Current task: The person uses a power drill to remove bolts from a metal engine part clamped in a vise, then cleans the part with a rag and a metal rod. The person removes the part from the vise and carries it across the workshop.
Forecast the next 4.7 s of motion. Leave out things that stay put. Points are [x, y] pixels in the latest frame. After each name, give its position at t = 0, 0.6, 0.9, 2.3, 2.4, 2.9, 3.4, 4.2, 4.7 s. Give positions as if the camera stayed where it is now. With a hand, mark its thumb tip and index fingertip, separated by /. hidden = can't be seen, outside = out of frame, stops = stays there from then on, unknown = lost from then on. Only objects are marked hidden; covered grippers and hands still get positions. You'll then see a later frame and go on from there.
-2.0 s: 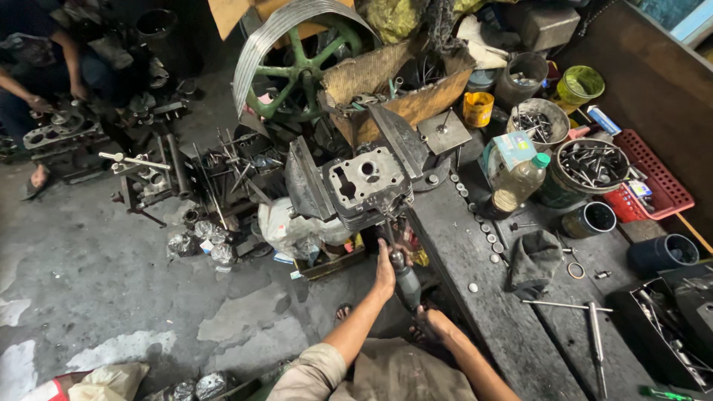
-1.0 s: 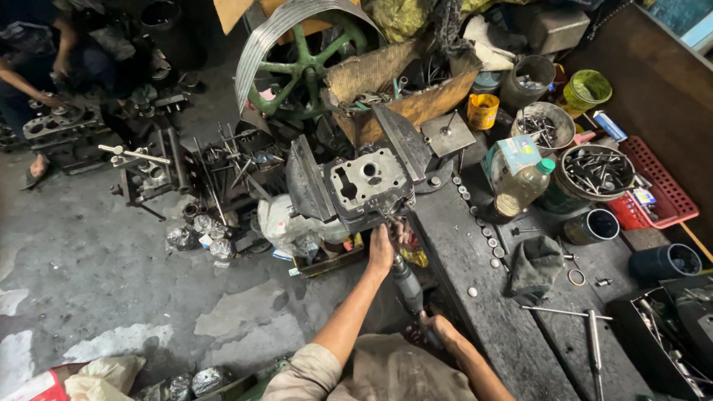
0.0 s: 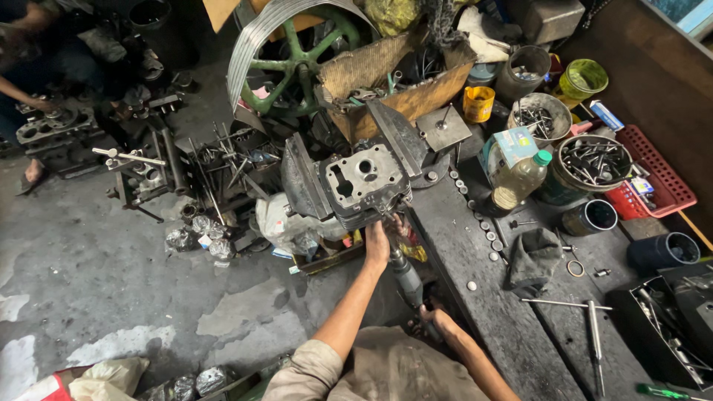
right hand: [415, 306]/[409, 313] [415, 303]/[408, 310] [414, 304]/[406, 316] [415, 303]/[416, 300] [418, 304]/[429, 293] [416, 301]/[409, 311] [417, 303]/[421, 296] [417, 306]/[410, 311] [416, 308]/[410, 311]

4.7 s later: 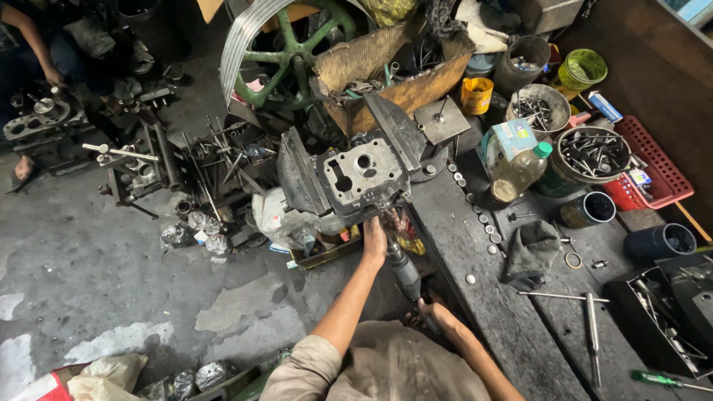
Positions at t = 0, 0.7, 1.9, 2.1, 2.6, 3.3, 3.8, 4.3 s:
right hand: [414, 303]/[409, 305] [416, 300]/[420, 290] [410, 297]/[410, 310] [411, 296]/[408, 307] [415, 298]/[407, 316] [416, 300]/[415, 292] [416, 299]/[421, 291] [410, 296]/[408, 308]

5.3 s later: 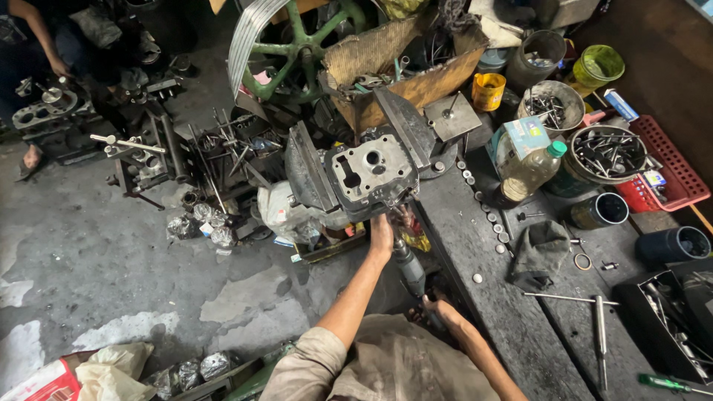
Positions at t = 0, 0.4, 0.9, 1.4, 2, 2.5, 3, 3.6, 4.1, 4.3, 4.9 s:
right hand: [417, 291]/[416, 297] [418, 292]/[416, 303] [421, 294]/[419, 294] [419, 295]/[428, 285] [419, 296]/[424, 286] [418, 294]/[418, 293] [418, 296]/[427, 285] [416, 294]/[413, 298] [418, 293]/[418, 287] [419, 294]/[423, 285] [419, 295]/[430, 283]

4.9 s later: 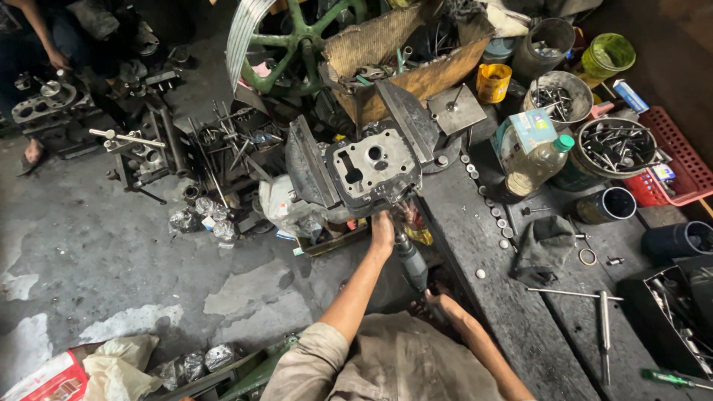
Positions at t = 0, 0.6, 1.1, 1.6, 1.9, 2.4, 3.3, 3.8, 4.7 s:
left hand: [382, 200]/[402, 206] [379, 199]/[403, 206] [379, 199]/[404, 206] [382, 199]/[405, 207] [381, 198]/[405, 207] [384, 200]/[401, 207] [400, 226]/[404, 223] [404, 230]/[407, 227] [391, 208]/[401, 211]
right hand: [422, 289]/[433, 277] [423, 290]/[435, 278] [422, 291]/[434, 277] [417, 286]/[414, 295] [421, 287]/[417, 288] [422, 287]/[413, 301] [439, 269]/[412, 294] [432, 276]/[413, 293] [415, 297]/[413, 296]

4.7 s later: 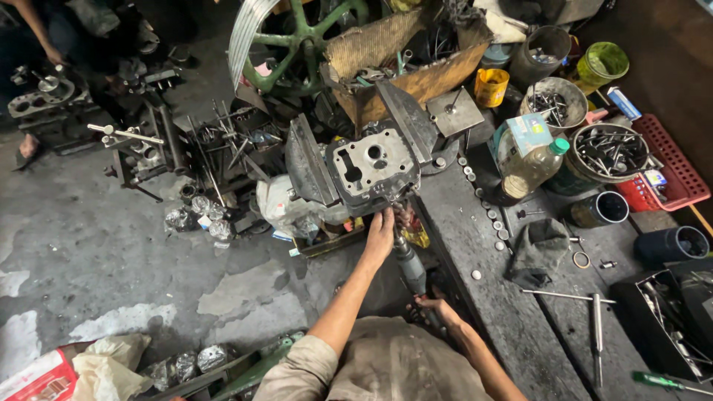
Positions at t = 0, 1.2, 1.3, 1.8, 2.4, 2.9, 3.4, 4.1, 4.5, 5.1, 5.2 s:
grey power drill: [413, 275] [416, 271] [417, 272] [424, 276] [436, 288] [488, 301] [567, 295] [562, 307] stops
thin metal rod (valve stem): hidden hidden hidden [399, 215] [407, 223] [414, 218] [403, 223] [400, 222] [401, 223] [395, 219] [394, 223]
left hand: [390, 209]/[400, 212] [391, 203]/[404, 208] [394, 202]/[408, 210] [419, 254]/[416, 238] [432, 263]/[427, 247] [455, 279]/[456, 272] [409, 222]/[407, 218] [394, 221]/[394, 218] stops
right hand: [413, 299]/[411, 298] [411, 294]/[407, 289] [412, 295]/[406, 289] [422, 294]/[419, 291] [440, 318]/[440, 312] [472, 337]/[474, 325] [553, 316]/[567, 318] [615, 242]/[628, 240] [612, 224]/[625, 217] [606, 219]/[610, 216] [606, 218]/[610, 210]

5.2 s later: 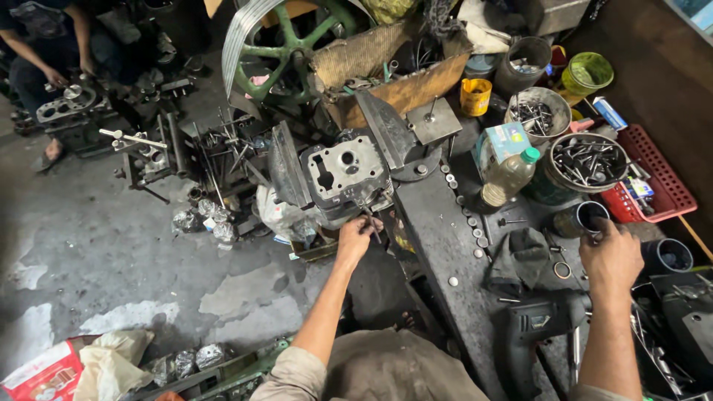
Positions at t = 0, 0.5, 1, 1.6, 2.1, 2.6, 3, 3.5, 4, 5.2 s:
thin metal rod (valve stem): [374, 228] [377, 229] [372, 227] [381, 235] [389, 243] [387, 243] [386, 243] [376, 228] [373, 229] hidden
left hand: [376, 226]/[378, 223] [377, 229]/[380, 225] [376, 232]/[378, 228] [393, 239]/[392, 233] [391, 240]/[393, 233] [389, 238]/[391, 230] [387, 238]/[390, 234] [381, 233]/[379, 230] [370, 240]/[377, 230] [366, 225]/[386, 229]
right hand: [587, 233]/[592, 225] [562, 237]/[562, 231] [422, 183]/[394, 172] [339, 193]/[343, 150] [344, 182]/[350, 141] [342, 178]/[347, 145] [351, 181]/[355, 147] [392, 188]/[397, 179] [388, 225]/[382, 222] [381, 216]/[374, 218]

